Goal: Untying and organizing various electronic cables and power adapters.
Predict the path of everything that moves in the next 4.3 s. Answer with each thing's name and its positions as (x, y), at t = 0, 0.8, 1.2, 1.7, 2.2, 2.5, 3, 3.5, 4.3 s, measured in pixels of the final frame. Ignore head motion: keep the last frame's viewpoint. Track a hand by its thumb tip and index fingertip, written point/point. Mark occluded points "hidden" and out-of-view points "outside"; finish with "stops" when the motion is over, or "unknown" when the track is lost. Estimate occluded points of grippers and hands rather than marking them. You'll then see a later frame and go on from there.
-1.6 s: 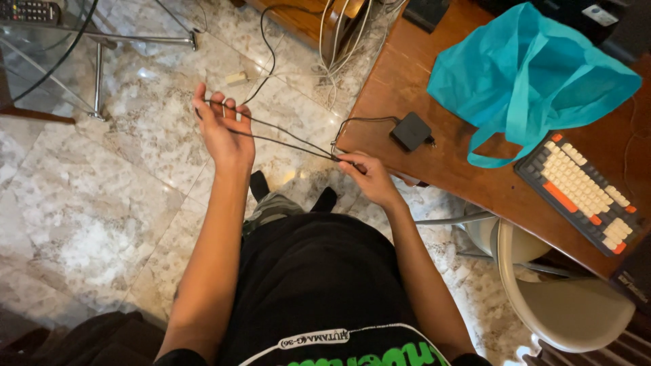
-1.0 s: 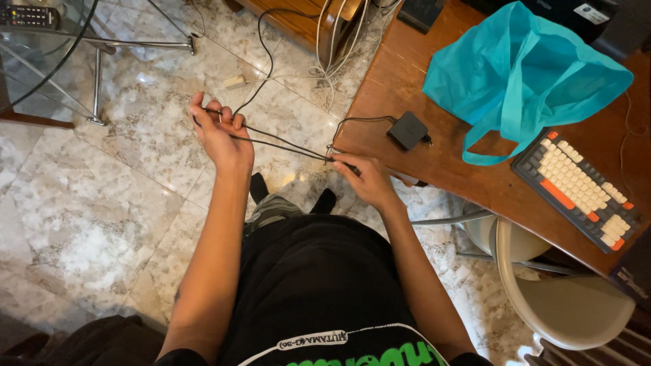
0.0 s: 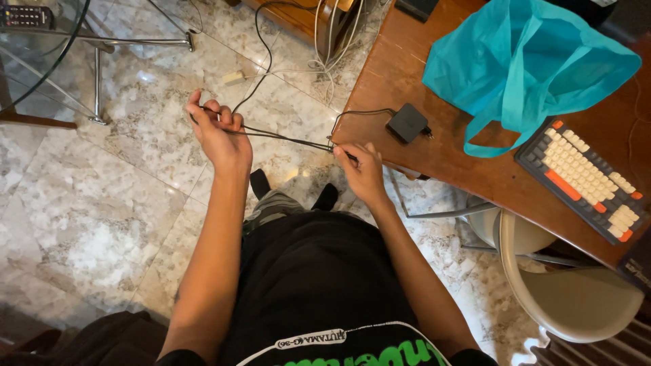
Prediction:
black power adapter with cable: (297, 141) (298, 142) (298, 144) (302, 143) (342, 150) stops
left hand: (186, 107)/(197, 94) (182, 106)/(192, 91) (181, 105)/(191, 92) (200, 98)/(212, 95) (339, 157)/(343, 164) (340, 155)/(344, 165) (337, 159)/(346, 163) (340, 158)/(348, 163) (337, 152)/(348, 172)
right hand: (335, 152)/(336, 153) (334, 153)/(334, 150) (332, 155)/(333, 152) (342, 151)/(345, 147) (343, 156)/(345, 150) (347, 158)/(346, 152) (346, 158)/(344, 152) (345, 153)/(345, 150) (344, 160)/(343, 154)

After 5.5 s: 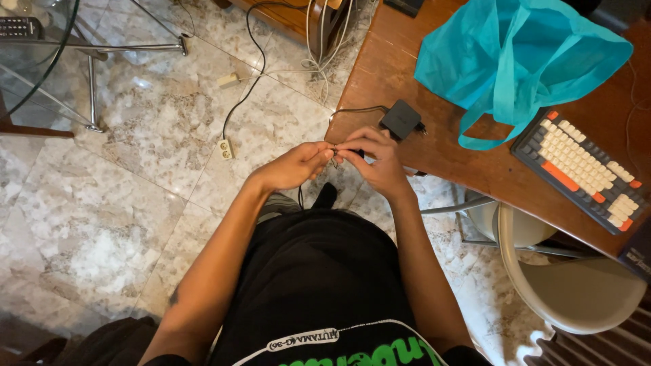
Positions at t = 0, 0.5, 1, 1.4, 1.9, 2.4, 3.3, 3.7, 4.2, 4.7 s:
left hand: (332, 153)/(340, 166) (334, 155)/(337, 163) (334, 152)/(339, 166) (329, 145)/(335, 162) (329, 152)/(335, 168) (331, 153)/(333, 171) (338, 160)/(334, 167) (337, 160)/(328, 163) (338, 162)/(327, 164) (332, 177)/(338, 172)
right hand: (341, 155)/(340, 148) (342, 150)/(340, 144) (341, 149)/(342, 143) (342, 154)/(342, 148) (341, 159)/(339, 152) (340, 159)/(339, 152) (344, 160)/(343, 154) (343, 158)/(346, 154) (343, 160)/(347, 156) (345, 169)/(348, 163)

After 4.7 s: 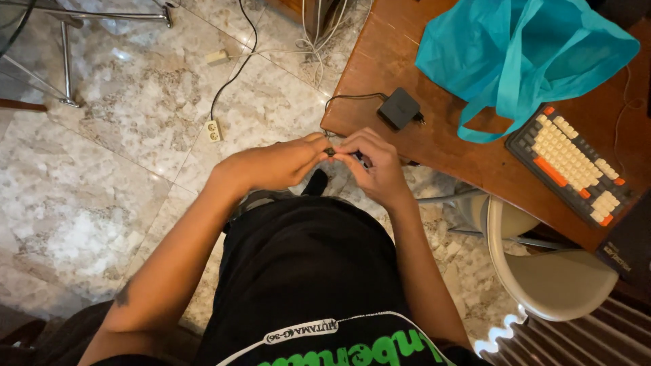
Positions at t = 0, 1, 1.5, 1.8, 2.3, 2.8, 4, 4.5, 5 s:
black power adapter with cable: (331, 150) (332, 150) (331, 150) (329, 150) (333, 154) (340, 154) (339, 162) (336, 156) (337, 155)
left hand: (323, 165)/(329, 160) (312, 165)/(321, 154) (311, 167)/(321, 155) (310, 167)/(322, 154) (327, 158)/(336, 165) (334, 159)/(341, 167) (334, 173)/(332, 165) (330, 167)/(330, 160) (333, 165)/(330, 157)
right hand: (336, 157)/(340, 151) (335, 154)/(341, 152) (336, 155)/(339, 150) (333, 154)/(334, 147) (340, 158)/(340, 152) (343, 161)/(346, 148) (346, 167)/(345, 158) (342, 161)/(343, 156) (344, 159)/(346, 151)

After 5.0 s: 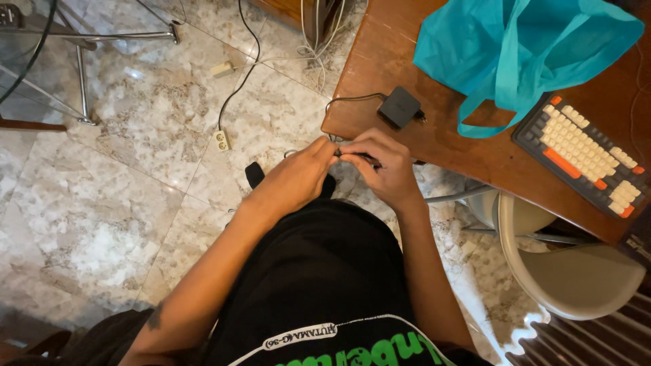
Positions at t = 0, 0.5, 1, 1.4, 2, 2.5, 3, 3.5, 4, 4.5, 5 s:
black power adapter with cable: (337, 153) (333, 132) (332, 119) (332, 121) (335, 115) (333, 118) (319, 137) (313, 133) (310, 138) (302, 137) (320, 146)
left hand: (334, 163)/(330, 155) (304, 143)/(300, 142) (326, 128)/(341, 129) (328, 116)/(333, 113) (335, 120)/(352, 117) (337, 118)/(348, 110) (274, 94)/(285, 101) (246, 86)/(260, 95) (232, 84)/(244, 92) (205, 73)/(220, 79) (279, 101)/(288, 111)
right hand: (344, 156)/(345, 148) (371, 141)/(373, 136) (339, 128)/(332, 126) (332, 137)/(331, 114) (356, 124)/(341, 115) (337, 139)/(334, 139) (352, 161)/(361, 156) (356, 156)/(362, 158) (365, 158)/(370, 164) (359, 162)/(363, 165) (359, 151)/(362, 152)

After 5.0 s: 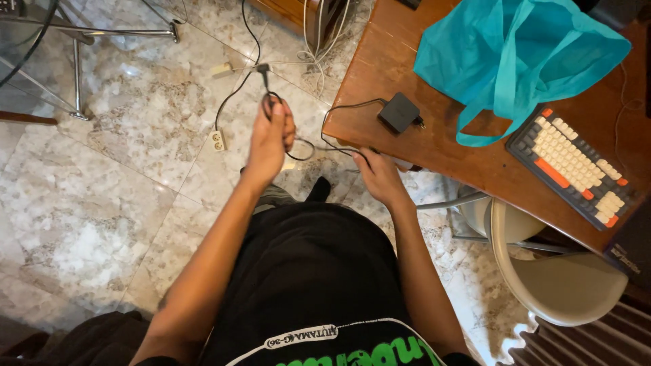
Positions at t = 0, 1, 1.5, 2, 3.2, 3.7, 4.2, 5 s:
black power adapter with cable: (317, 148) (328, 142) (339, 138) (360, 138) (350, 129) (346, 140) (354, 133) (350, 140)
left hand: (278, 103)/(287, 113) (324, 127)/(344, 134) (346, 150)/(341, 167) (342, 165)/(345, 178) (338, 144)/(352, 138) (346, 158)/(357, 153) (334, 151)/(333, 166) (332, 158)/(333, 173)
right hand: (356, 154)/(358, 156) (349, 150)/(349, 149) (346, 137)/(344, 138) (395, 115)/(388, 116) (391, 108)/(380, 111) (358, 125)/(355, 112) (377, 105)/(374, 102) (378, 113)/(367, 112)

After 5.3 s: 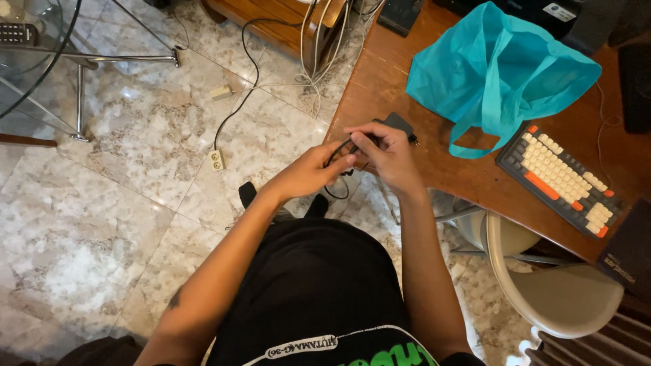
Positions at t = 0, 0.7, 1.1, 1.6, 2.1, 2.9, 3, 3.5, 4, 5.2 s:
black power adapter with cable: (343, 150) (332, 137) (319, 153) (298, 141) (243, 108) (344, 137) (345, 134) (343, 139) (353, 147) (304, 125)
left hand: (353, 162)/(354, 165) (319, 122)/(341, 126) (290, 109)/(307, 124) (205, 75)/(230, 76) (119, 71)/(147, 74) (339, 129)/(338, 126) (341, 124)/(349, 123) (343, 131)/(345, 143) (348, 162)/(342, 173) (262, 73)/(273, 86)
right hand: (355, 137)/(346, 131) (341, 142)/(331, 125) (315, 167)/(316, 136) (334, 168)/(337, 177) (360, 170)/(364, 180) (335, 156)/(341, 145) (336, 155)/(345, 147) (340, 149)/(340, 142) (360, 136)/(369, 137) (360, 161)/(363, 155)

